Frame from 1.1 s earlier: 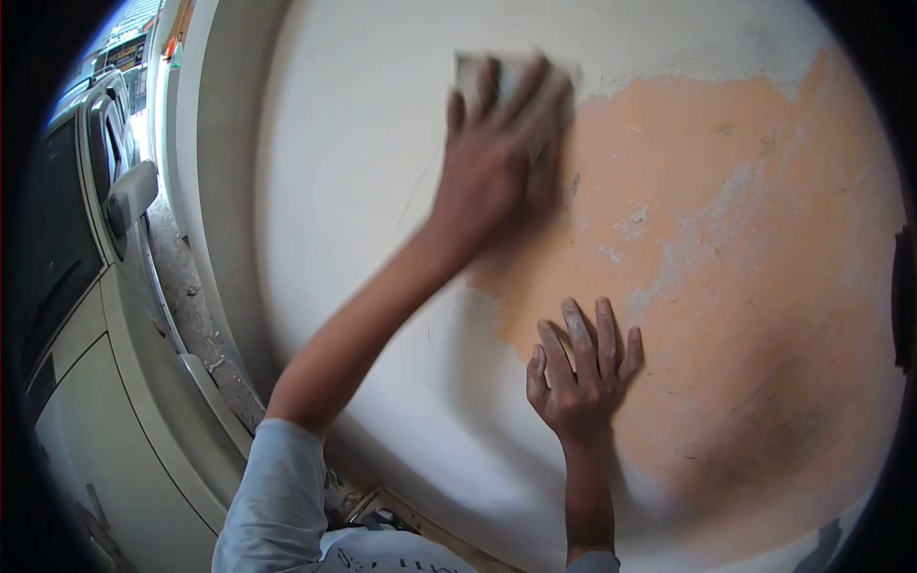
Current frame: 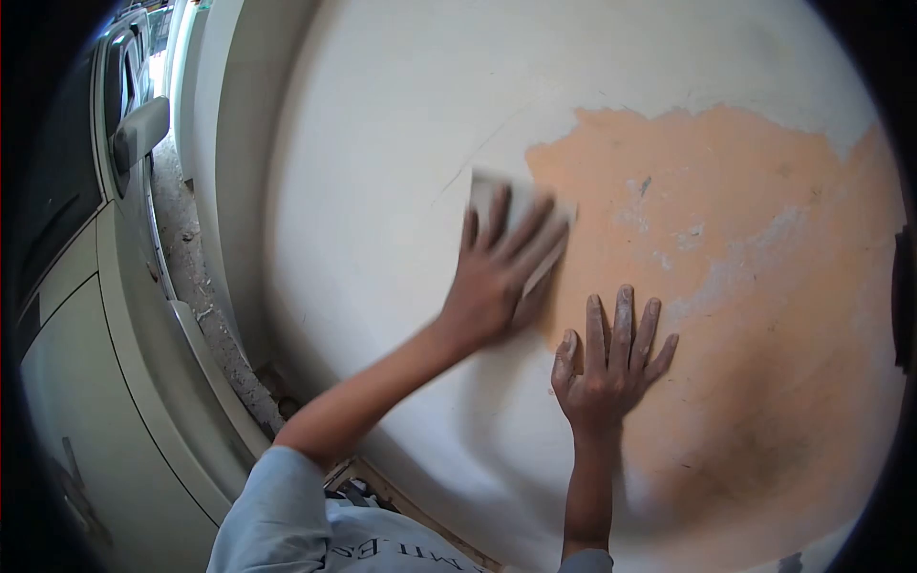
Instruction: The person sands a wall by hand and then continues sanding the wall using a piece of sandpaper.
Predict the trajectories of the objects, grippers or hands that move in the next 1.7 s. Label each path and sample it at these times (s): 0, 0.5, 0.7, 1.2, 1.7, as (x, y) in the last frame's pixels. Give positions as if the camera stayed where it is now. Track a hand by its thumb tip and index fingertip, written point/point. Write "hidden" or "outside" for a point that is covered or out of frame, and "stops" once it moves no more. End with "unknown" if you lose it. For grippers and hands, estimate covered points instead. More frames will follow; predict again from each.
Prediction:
piece of sandpaper: (516, 215) (481, 266) (423, 157) (463, 272) (496, 327)
left hand: (530, 265)/(555, 216) (490, 298)/(510, 249) (464, 202)/(459, 150) (486, 318)/(497, 276) (495, 358)/(524, 322)

